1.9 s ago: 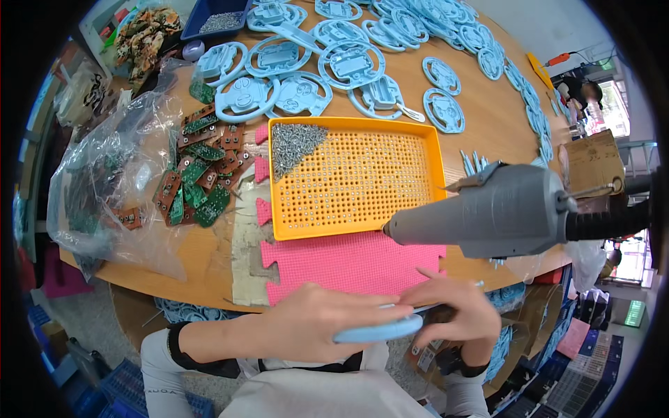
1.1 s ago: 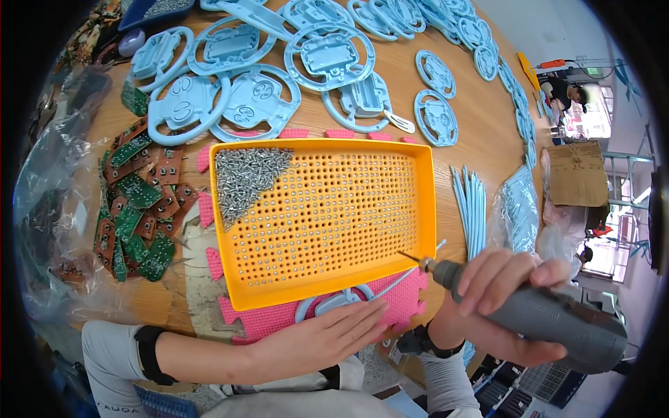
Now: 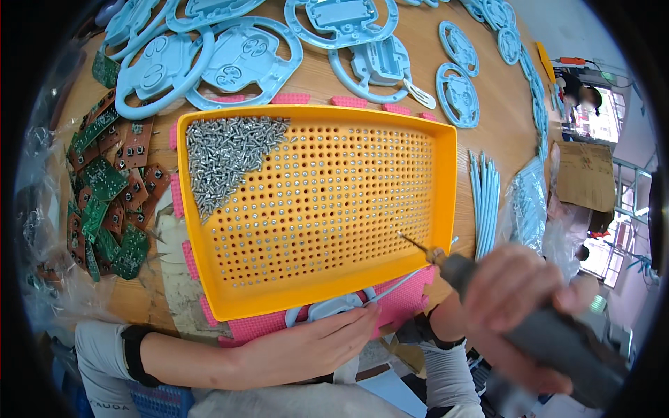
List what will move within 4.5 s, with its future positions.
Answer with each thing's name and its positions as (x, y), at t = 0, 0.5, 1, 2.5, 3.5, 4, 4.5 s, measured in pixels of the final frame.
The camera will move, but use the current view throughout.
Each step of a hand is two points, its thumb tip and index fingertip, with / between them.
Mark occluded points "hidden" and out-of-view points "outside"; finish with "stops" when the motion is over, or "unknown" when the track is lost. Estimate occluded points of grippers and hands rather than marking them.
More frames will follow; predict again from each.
gray electric screwdriver: (533, 326) (444, 378) (415, 372) (515, 318) (404, 373) (397, 370) (510, 371)
left hand: (331, 346)/(365, 322) (334, 355)/(362, 329) (332, 356)/(357, 333) (337, 350)/(368, 322) (336, 349)/(357, 328) (340, 349)/(351, 330) (336, 353)/(360, 330)
right hand: (546, 413)/(567, 295) outside/(477, 407) outside/(444, 413) (500, 410)/(518, 279) outside outside outside/(541, 393)

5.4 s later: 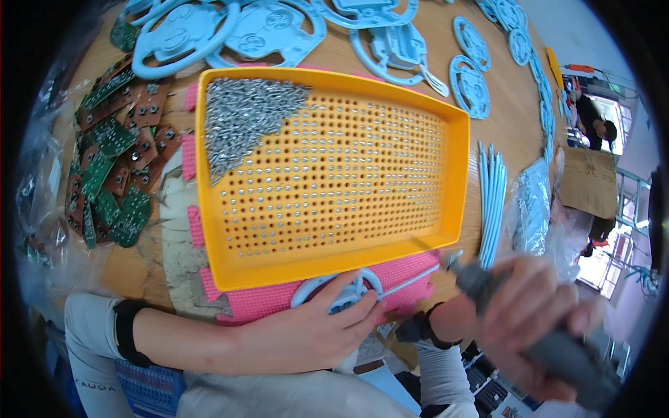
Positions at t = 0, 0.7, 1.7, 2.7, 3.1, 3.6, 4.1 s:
gray electric screwdriver: (535, 332) (376, 369) (393, 370) (544, 266) (527, 363) (352, 402) (352, 393)
left hand: (336, 343)/(359, 322) (349, 342)/(362, 321) (339, 344)/(359, 321) (339, 343)/(372, 318) (327, 349)/(366, 325) (330, 351)/(353, 330) (330, 350)/(345, 336)
right hand: outside/(544, 343) outside/(409, 399) outside/(393, 417) (555, 352)/(553, 215) outside/(563, 371) outside outside

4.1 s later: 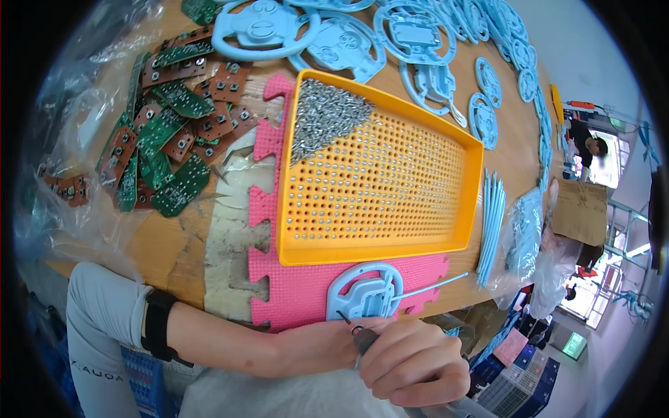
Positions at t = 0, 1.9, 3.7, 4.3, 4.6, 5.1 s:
gray electric screwdriver: (392, 366) (420, 397) (552, 282) (521, 349) (515, 351) (545, 350)
assembled blue toy steering wheel with antenna: (365, 297) (372, 284) (353, 283) (357, 283) stops
left hand: (343, 346)/(356, 334) (354, 327)/(389, 304) (356, 328)/(395, 280) (359, 326)/(395, 295) stops
right hand: (404, 399)/(407, 392) outside/(437, 401) (531, 324)/(533, 239) (505, 402)/(508, 335) (486, 406)/(492, 334) (486, 381)/(462, 323)

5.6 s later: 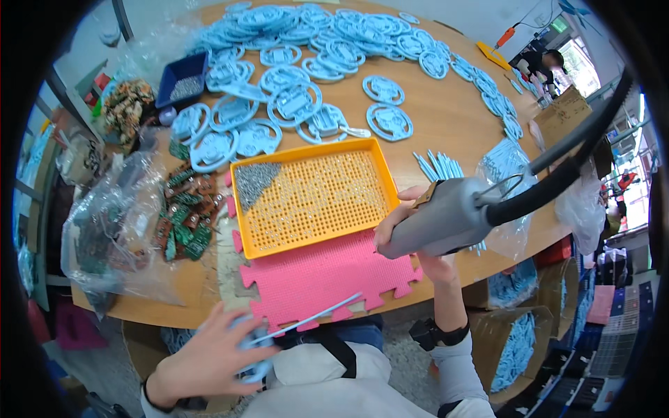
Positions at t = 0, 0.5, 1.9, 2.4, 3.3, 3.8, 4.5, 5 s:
gray electric screwdriver: (444, 219) (381, 184) stops
blue steering wheel half shell: (295, 103) (295, 103) (300, 290) stops
thin blue plastic rod: hidden hidden hidden (321, 260) (322, 259) (316, 261) (314, 262) (402, 273)
green and brown circuit board: (198, 242) (198, 242) (198, 242) (196, 241) (197, 274) (299, 294) stops
left hand: (256, 384)/(268, 354) (253, 192)/(250, 178) (256, 305)/(273, 287) (198, 249)/(190, 227) (198, 273)/(195, 268) (296, 301)/(298, 291) (304, 309)/(301, 290) (307, 315)/(303, 290)
right hand: (441, 272)/(388, 191) (417, 212)/(366, 185) (477, 196)/(474, 190) (340, 280)/(341, 262) (329, 272)/(331, 258) (324, 273)/(326, 257) (322, 274)/(325, 259) (398, 279)/(394, 269)

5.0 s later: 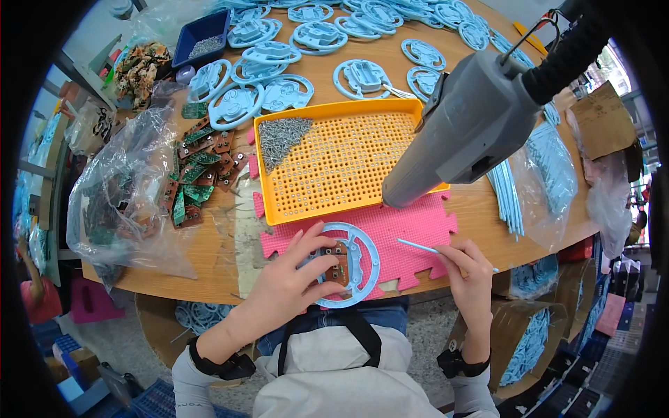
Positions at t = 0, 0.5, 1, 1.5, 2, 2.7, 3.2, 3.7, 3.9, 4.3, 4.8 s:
gray electric screwdriver: (465, 131) (465, 131) (465, 131) (465, 131) (530, 193) (493, 150) (507, 184) (416, 281) (405, 285) (381, 283) (473, 244)
blue steering wheel half shell: (339, 265) (341, 266) (344, 265) (352, 267) (354, 270) stops
thin blue plastic rod: (444, 254) (411, 258) (412, 251) (405, 244) (404, 245) (410, 244) (412, 241) (406, 242) (408, 241) (405, 239) (412, 239)
green and brown circuit board: (336, 264) (338, 265) (341, 264) (348, 266) (351, 269) (352, 269) (355, 271) (357, 268) (358, 267) (357, 267) (352, 267)
left hand: (339, 291)/(337, 263) (341, 291)/(339, 263) (350, 291)/(346, 261) (358, 292)/(357, 263) (363, 296)/(354, 267) (360, 296)/(352, 268) (361, 304)/(356, 270) (361, 299)/(359, 265) (361, 299)/(360, 266) (360, 298)/(359, 265) (357, 294)/(354, 269)
right hand: (439, 259)/(437, 248) (406, 265)/(401, 253) (406, 260)/(399, 247) (421, 253)/(432, 218) (559, 221)/(495, 131) (500, 186)/(456, 99) (556, 212)/(488, 119) (405, 314)/(417, 271) (389, 324)/(411, 273) (373, 325)/(383, 277) (482, 286)/(460, 218)

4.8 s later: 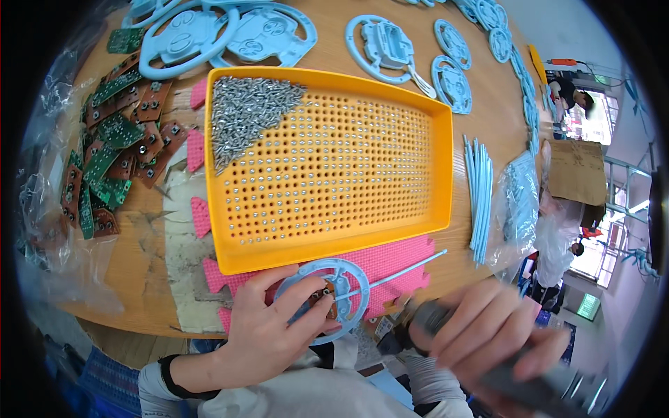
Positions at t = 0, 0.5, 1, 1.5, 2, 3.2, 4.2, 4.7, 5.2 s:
gray electric screwdriver: (497, 361) (535, 248) (531, 323) (396, 391) (379, 393) (534, 239) (409, 393) (399, 392) (419, 387)
right hand: (499, 409)/(514, 368) (545, 318)/(546, 189) (550, 391)/(578, 312) outside/(410, 416) outside (550, 299)/(540, 183) outside/(423, 410) outside/(409, 410) outside

